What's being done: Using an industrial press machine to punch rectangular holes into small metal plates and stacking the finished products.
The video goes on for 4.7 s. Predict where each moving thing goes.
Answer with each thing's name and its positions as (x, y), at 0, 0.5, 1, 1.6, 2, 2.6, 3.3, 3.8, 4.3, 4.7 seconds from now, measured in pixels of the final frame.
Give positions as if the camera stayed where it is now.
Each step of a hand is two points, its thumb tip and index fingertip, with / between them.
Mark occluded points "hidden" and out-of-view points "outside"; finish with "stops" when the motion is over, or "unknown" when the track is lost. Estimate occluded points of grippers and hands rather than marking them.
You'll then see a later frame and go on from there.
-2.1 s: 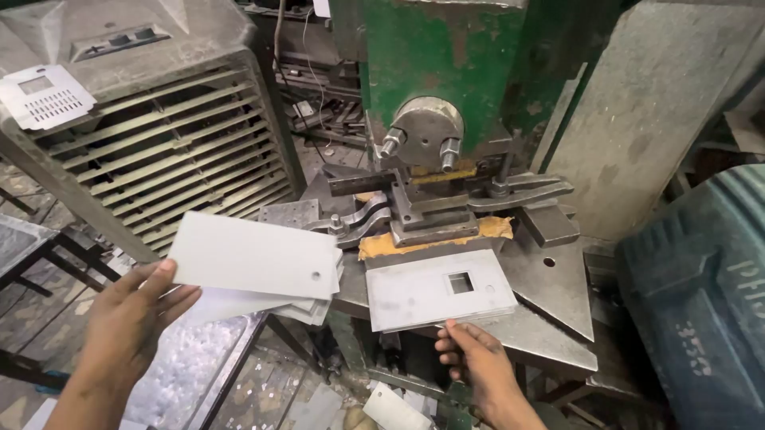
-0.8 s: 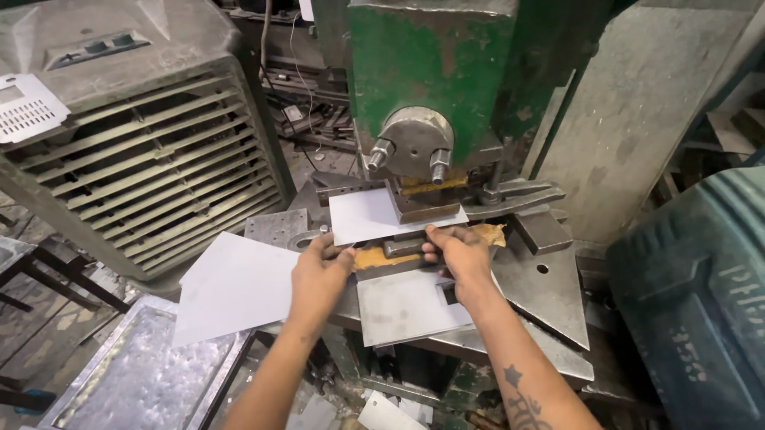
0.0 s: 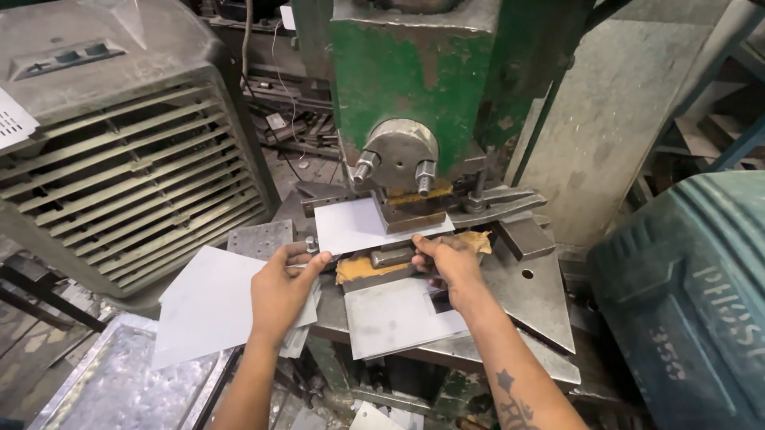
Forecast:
light grey metal plate: (377, 223) (377, 224) (377, 226) (376, 227) (386, 238) (420, 308) (414, 316) stops
light grey metal plate: (221, 307) (221, 307) (221, 307) (221, 307) (221, 307) (221, 307) (353, 285) (384, 271) (368, 228) (372, 227)
left hand: (326, 258)/(305, 250) (326, 259)/(306, 251) (323, 254)/(306, 249) (323, 255)/(308, 248) (310, 254)/(324, 273) (231, 259)/(238, 256) (274, 294)/(280, 293) (316, 281)/(327, 290) (313, 261)/(317, 258) (324, 267)/(320, 249)
right hand: (416, 239)/(423, 251) (416, 239)/(422, 251) (415, 238)/(425, 252) (417, 240)/(424, 252) (426, 237)/(422, 244) (444, 323)/(442, 335) (409, 322)/(406, 316) (414, 298)/(412, 288) (410, 241)/(412, 247) (413, 240)/(416, 251)

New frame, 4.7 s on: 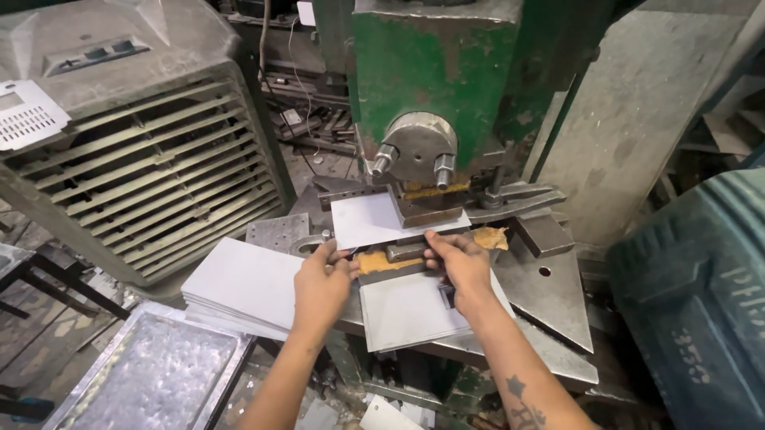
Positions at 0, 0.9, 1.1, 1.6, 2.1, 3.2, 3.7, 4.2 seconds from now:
light grey metal plate: (392, 219) (395, 217) (395, 217) (395, 219) (394, 217) (433, 301) (442, 299) (429, 305)
light grey metal plate: (251, 282) (251, 282) (251, 282) (251, 282) (251, 282) (264, 282) (235, 271) (402, 239)
left hand: (340, 259)/(337, 242) (345, 252)/(323, 242) (346, 252)/(325, 243) (346, 251)/(325, 242) (344, 252)/(323, 228) (255, 263)/(193, 251) (135, 265)/(146, 262) (339, 260)/(337, 251)
right hand: (429, 234)/(432, 245) (430, 235)/(432, 246) (431, 234)/(432, 245) (430, 234)/(432, 246) (430, 233)/(435, 251) (457, 319)/(457, 344) (451, 328)/(446, 351) (431, 251)/(427, 254)

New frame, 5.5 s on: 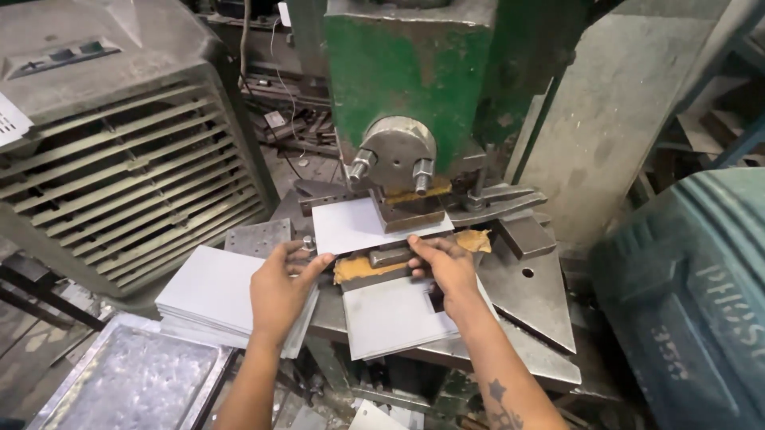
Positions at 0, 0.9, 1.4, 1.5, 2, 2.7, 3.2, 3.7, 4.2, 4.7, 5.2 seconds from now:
light grey metal plate: (377, 225) (377, 225) (377, 223) (375, 225) (421, 294) (418, 307) (416, 315) stops
light grey metal plate: (225, 290) (225, 290) (225, 290) (225, 290) (225, 290) (182, 307) (362, 265) (373, 227) stops
left hand: (331, 258)/(301, 247) (331, 255)/(304, 247) (319, 247)/(304, 239) (314, 246)/(311, 241) (304, 245)/(317, 268) (114, 307)/(117, 315) (287, 272)/(293, 267) (323, 267)/(314, 258) (339, 278)/(311, 244) (335, 269)/(305, 244) (329, 261)/(306, 250)
right hand: (413, 239)/(415, 249) (411, 237)/(419, 249) (412, 238)/(412, 250) (412, 234)/(410, 247) (438, 308)/(437, 317) (433, 333)/(428, 358) (404, 327)/(399, 323) (405, 238)/(406, 248) (410, 239)/(408, 252) stops

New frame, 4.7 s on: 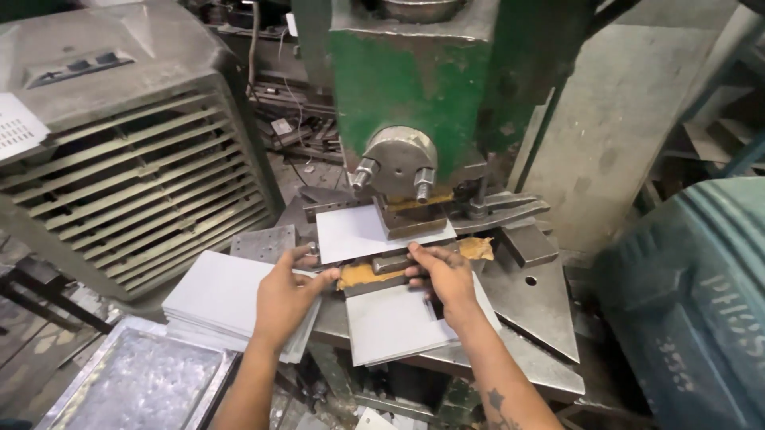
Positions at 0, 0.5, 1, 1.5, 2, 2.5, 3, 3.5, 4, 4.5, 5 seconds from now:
light grey metal plate: (379, 233) (375, 233) (375, 234) (376, 235) (418, 311) (423, 321) (422, 330) stops
light grey metal plate: (229, 294) (229, 294) (229, 294) (229, 294) (229, 294) (237, 296) (201, 303) (387, 275) (380, 240) (385, 238) (387, 236)
left hand: (337, 274)/(307, 249) (331, 266)/(308, 256) (326, 261)/(310, 256) (318, 256)/(313, 260) (321, 256)/(317, 258) (184, 331)/(142, 330) (103, 309)/(121, 311) (313, 285)/(325, 285) (335, 271)/(322, 256) (342, 268)/(317, 252) (333, 263)/(316, 257)
right hand: (413, 246)/(411, 259) (413, 246)/(412, 260) (415, 247)/(414, 261) (415, 243)/(411, 248) (456, 342)/(451, 346) (454, 343)/(448, 353) (451, 349)/(441, 352) (421, 286)/(415, 288) (416, 247)/(416, 257) (420, 248)/(420, 258) (424, 246)/(424, 258)

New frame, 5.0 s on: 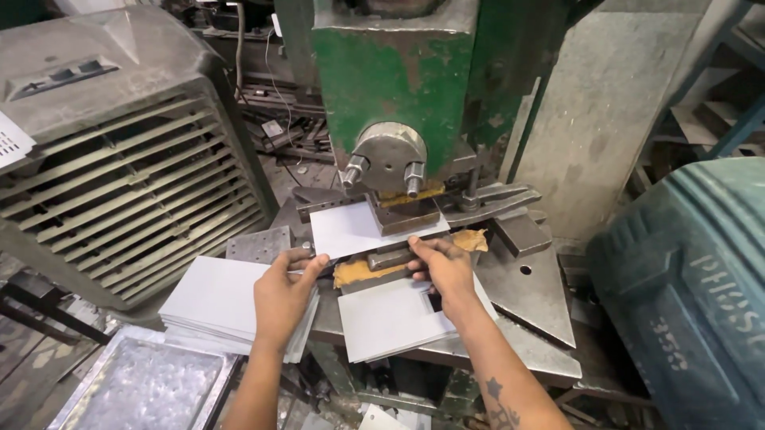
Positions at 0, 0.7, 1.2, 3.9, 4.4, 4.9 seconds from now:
light grey metal plate: (373, 228) (374, 230) (373, 226) (405, 312) stops
light grey metal plate: (227, 297) (227, 297) (227, 297) (227, 297) (213, 305) (341, 284)
left hand: (325, 259)/(307, 254) (325, 258)/(310, 255) (321, 258)/(309, 245) (321, 319)/(280, 308) (152, 326)/(149, 336) (257, 308)/(264, 309)

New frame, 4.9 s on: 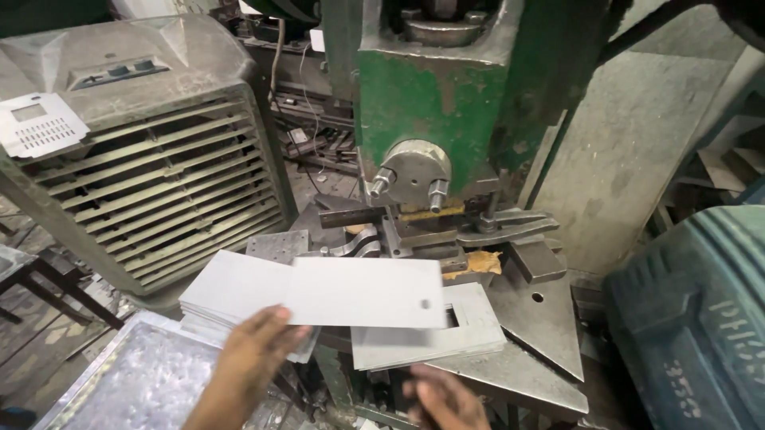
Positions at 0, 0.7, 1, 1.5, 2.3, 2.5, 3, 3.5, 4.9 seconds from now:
light grey metal plate: (365, 293) (390, 239) (391, 239) (390, 238) (393, 239) (394, 237) (395, 239) (396, 239) (434, 321)
light grey metal plate: (237, 287) (237, 287) (237, 287) (237, 287) (237, 287) (237, 287) (237, 287) (237, 287) (318, 279)
left hand: (281, 307)/(286, 309) (336, 271)/(329, 259) (346, 272)/(331, 258) (350, 272)/(331, 258) (341, 265)/(322, 254) (342, 264)/(325, 255) (343, 264)/(327, 252) (346, 268)/(342, 258) (228, 279)/(239, 285)
right hand: (422, 367)/(418, 354) (429, 258)/(426, 266) (430, 255)/(426, 265) (433, 254)/(432, 266) (437, 254)/(435, 266) (438, 254)/(438, 267) (438, 253)/(439, 267) (439, 254)/(437, 268) (432, 350)/(426, 355)

